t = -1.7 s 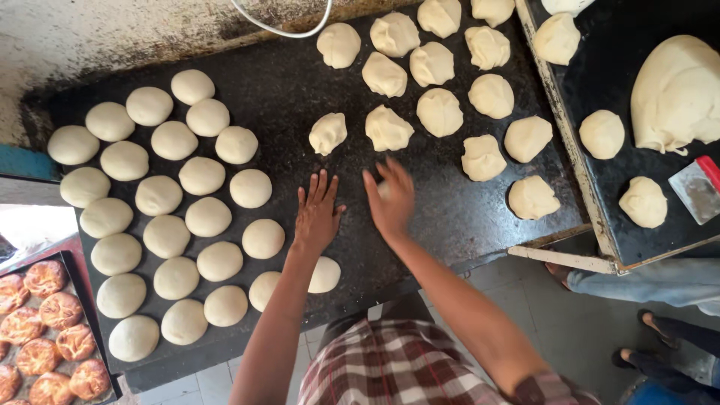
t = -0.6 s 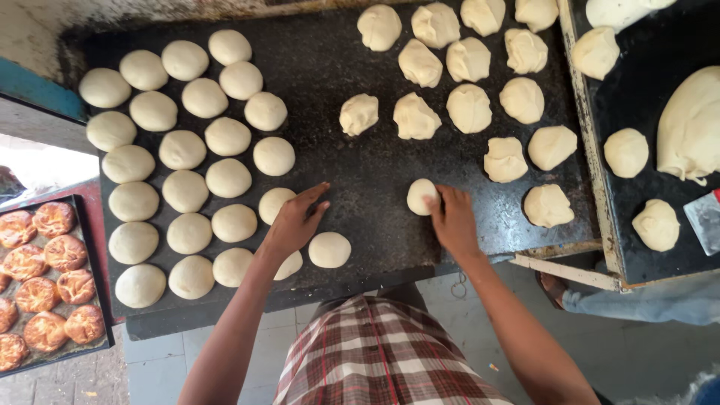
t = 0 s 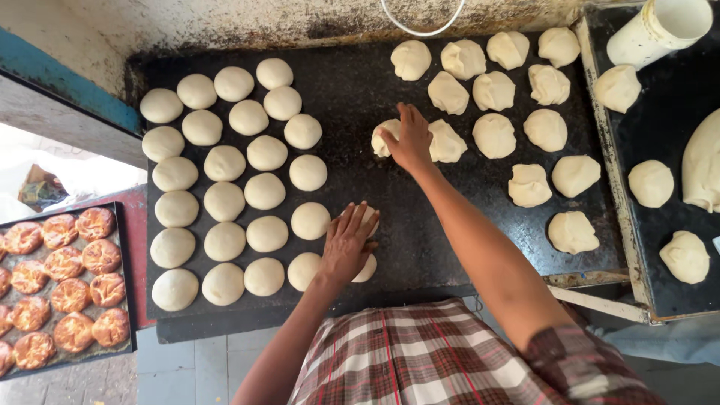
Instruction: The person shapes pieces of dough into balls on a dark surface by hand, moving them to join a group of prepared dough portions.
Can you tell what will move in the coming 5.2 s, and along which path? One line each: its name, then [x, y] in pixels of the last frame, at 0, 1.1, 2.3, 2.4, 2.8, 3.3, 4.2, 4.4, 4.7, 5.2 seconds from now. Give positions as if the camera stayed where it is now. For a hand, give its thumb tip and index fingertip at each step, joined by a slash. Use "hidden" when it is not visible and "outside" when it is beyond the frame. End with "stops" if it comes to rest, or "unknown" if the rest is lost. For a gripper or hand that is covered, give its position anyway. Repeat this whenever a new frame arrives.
dough ball: [386, 137] [437, 256] [492, 251] [447, 256] [437, 228] [428, 225] [449, 231] [362, 185] [352, 181] [336, 178]
dough ball: [447, 142] [447, 142] [447, 142] [447, 142] [447, 142] [447, 142] [447, 142] [447, 142] [428, 142] [403, 229]
left hand: [370, 245]/[374, 215] [392, 267]/[393, 238] [384, 258]/[394, 241] [385, 255]/[395, 238] [385, 258]/[393, 242] [386, 263]/[396, 243] [388, 261]/[390, 242] [336, 212]/[332, 189] [356, 195]/[350, 159] [375, 195]/[371, 157]
right hand: [377, 141]/[389, 119] [430, 256]/[436, 240] [448, 265]/[471, 255] [427, 272]/[445, 261] [424, 235]/[429, 218] [409, 219]/[420, 205] [422, 227]/[438, 215] [357, 191]/[367, 176] [417, 141]/[430, 128] [396, 231]/[402, 214]

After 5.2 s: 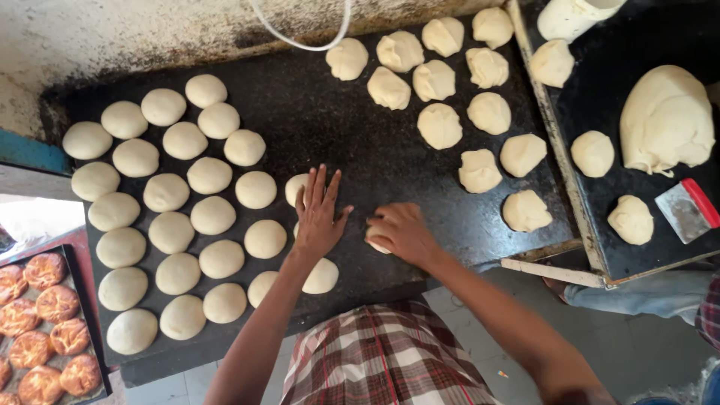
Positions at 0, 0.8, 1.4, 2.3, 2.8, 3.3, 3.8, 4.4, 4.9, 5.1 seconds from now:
dough ball: [379, 237] [410, 218] [414, 220] [414, 230] [428, 227] [392, 183] [405, 187] [284, 153] stops
dough ball: [479, 171] [479, 171] [479, 171] [479, 171] [479, 171] [479, 171] [479, 171] [479, 171] [431, 202] [420, 208]
left hand: [347, 205]/[336, 168] [360, 247]/[366, 220] [360, 244]/[369, 214] [359, 231]/[362, 205] [360, 233]/[362, 205] [355, 236]/[364, 207] [356, 233]/[364, 200] [346, 224]/[355, 197] stops
right hand: [374, 237]/[377, 219] [398, 207]/[403, 187] [405, 240]/[416, 228] [400, 233]/[411, 227] [429, 228]/[443, 219] [378, 158]/[382, 156] [390, 193]/[403, 165] [409, 166]/[415, 161] [414, 219]/[425, 203] [409, 210]/[413, 191]

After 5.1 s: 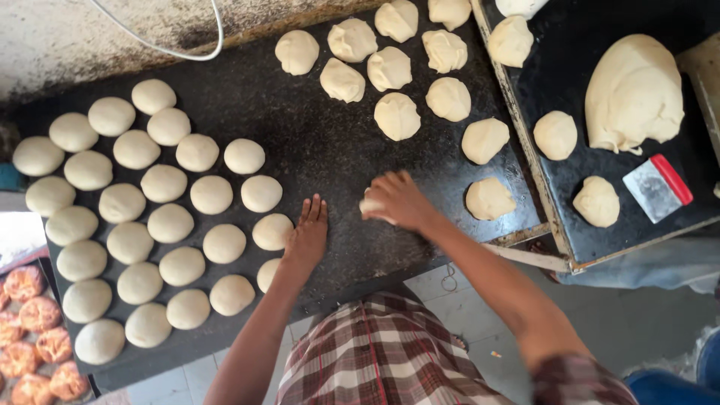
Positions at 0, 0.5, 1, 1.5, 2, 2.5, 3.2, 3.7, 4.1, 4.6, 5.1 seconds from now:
dough ball: [372, 206] [383, 223] [376, 217] [367, 204] [370, 211] [368, 209] [361, 204] [380, 217] [344, 188] [215, 104] [206, 126]
left hand: [314, 230]/[322, 201] [323, 233]/[323, 204] [323, 236]/[323, 208] [323, 236]/[326, 209] [324, 235]/[325, 207] [323, 239]/[327, 209] [309, 236]/[322, 204] [308, 237]/[321, 206] [312, 237]/[321, 204] [318, 233]/[320, 205] [297, 234]/[310, 204]
right hand: [367, 207]/[369, 188] [373, 234]/[380, 216] [359, 215]/[375, 206] [362, 200]/[362, 180] [359, 216]/[370, 209] [351, 178]/[366, 162] [345, 195]/[359, 185] [379, 221]/[386, 209] [327, 183]/[338, 165] [204, 125]/[210, 85] [413, 199]/[417, 194]

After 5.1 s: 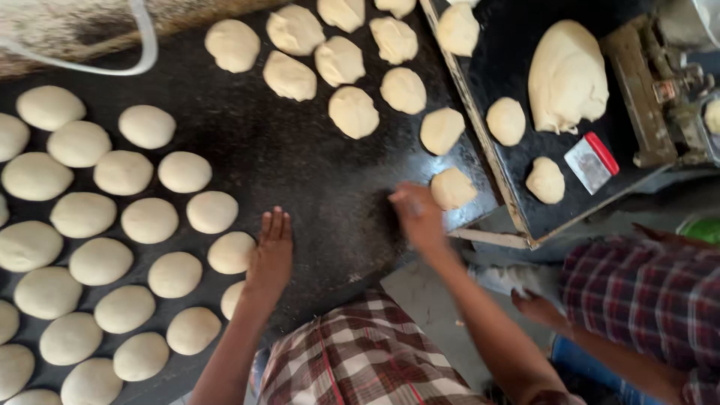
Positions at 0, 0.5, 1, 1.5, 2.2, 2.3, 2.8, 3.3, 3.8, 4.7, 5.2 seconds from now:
dough ball: [452, 188] [357, 199] [284, 143] [312, 195] [337, 229] [321, 206] [364, 211] [307, 219] [296, 206] [115, 114] [115, 114]
dough ball: [289, 77] [289, 77] [289, 77] [289, 77] [289, 77] [289, 77] [289, 77] [289, 77] [289, 77] [289, 77] [348, 211]
left hand: [273, 248]/[283, 215] [289, 256]/[282, 226] [295, 261]/[291, 227] [295, 260]/[288, 227] [293, 255]/[285, 224] [294, 255]/[286, 225] [294, 261]/[292, 225] [299, 267]/[293, 230] [302, 257]/[292, 227] [297, 252]/[289, 222] [287, 251]/[283, 221]
right hand: [394, 201]/[397, 195] [369, 237]/[372, 222] [293, 172]/[297, 162] [298, 203]/[294, 175] [341, 251]/[349, 236] [319, 209]/[325, 195] [351, 209]/[364, 200] [293, 229]/[293, 216] [273, 206]/[276, 190] [158, 82]/[158, 53] [355, 247]/[364, 233]

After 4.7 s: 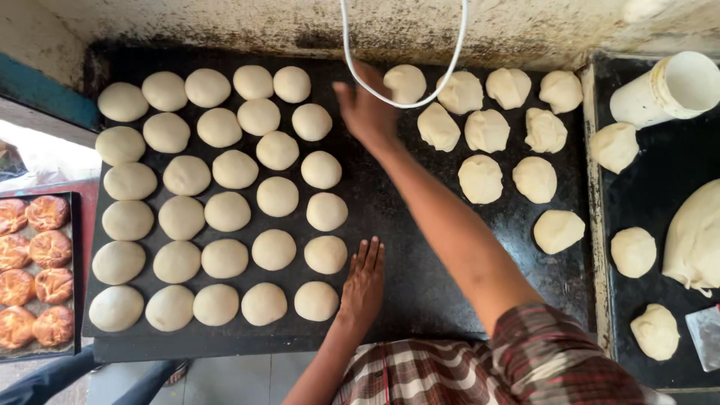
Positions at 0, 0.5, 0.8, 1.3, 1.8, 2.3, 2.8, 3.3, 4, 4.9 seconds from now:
dough ball: [438, 126] [439, 258] [421, 241] [429, 265] [453, 245] [424, 249] [467, 264] [445, 284] [435, 284] [357, 275]
dough ball: [480, 179] [480, 179] [480, 179] [480, 179] [480, 179] [480, 179] [480, 179] [480, 179] [480, 179] [477, 236]
left hand: [372, 269]/[378, 240] [362, 264]/[371, 236] [360, 273]/[370, 240] [360, 275]/[364, 243] [370, 275]/[368, 245] [367, 274]/[365, 246] [368, 273]/[366, 245] [364, 277]/[368, 247] [346, 269]/[350, 242] [400, 298]/[396, 263]
right hand: [342, 84]/[354, 62] [431, 294]/[445, 285] [402, 230]/[414, 218] [428, 277]/[427, 261] [447, 270]/[450, 252] [404, 242]/[410, 221] [462, 261]/[469, 233] [443, 293]/[443, 271] [422, 298]/[434, 273] [455, 269]/[462, 246]

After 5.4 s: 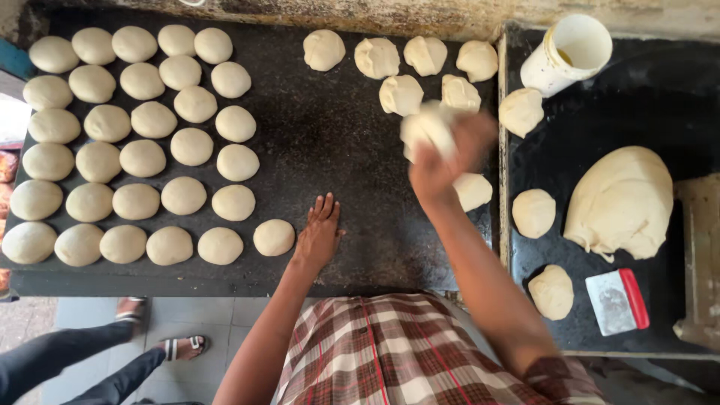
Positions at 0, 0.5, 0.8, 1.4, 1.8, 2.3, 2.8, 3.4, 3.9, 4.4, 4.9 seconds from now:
dough ball: [429, 133] [373, 181] [389, 205] [374, 211] [398, 181] [375, 196] [370, 221] [367, 202] [283, 190] stops
dough ball: [474, 191] [474, 191] [474, 191] [474, 191] [474, 191] [474, 191] [474, 191] [474, 191] [474, 191] [420, 214] [415, 213]
left hand: [342, 231]/[338, 202] [340, 230]/[337, 201] [339, 231]/[336, 201] [339, 235]/[338, 203] [336, 232]/[336, 201] [333, 232]/[336, 204] [330, 239]/[333, 212] [317, 257]/[318, 227] [297, 253]/[296, 217] [350, 248]/[348, 214] [352, 255]/[348, 221]
right hand: [399, 151]/[404, 146] [362, 176]/[374, 153] [381, 192]/[390, 186] [359, 190]/[363, 178] [383, 205]/[395, 198] [368, 177]/[368, 178] [359, 207]/[364, 201] [353, 212]/[366, 188] [387, 163]/[408, 146] [405, 219]/[419, 212] [386, 238]/[409, 227]

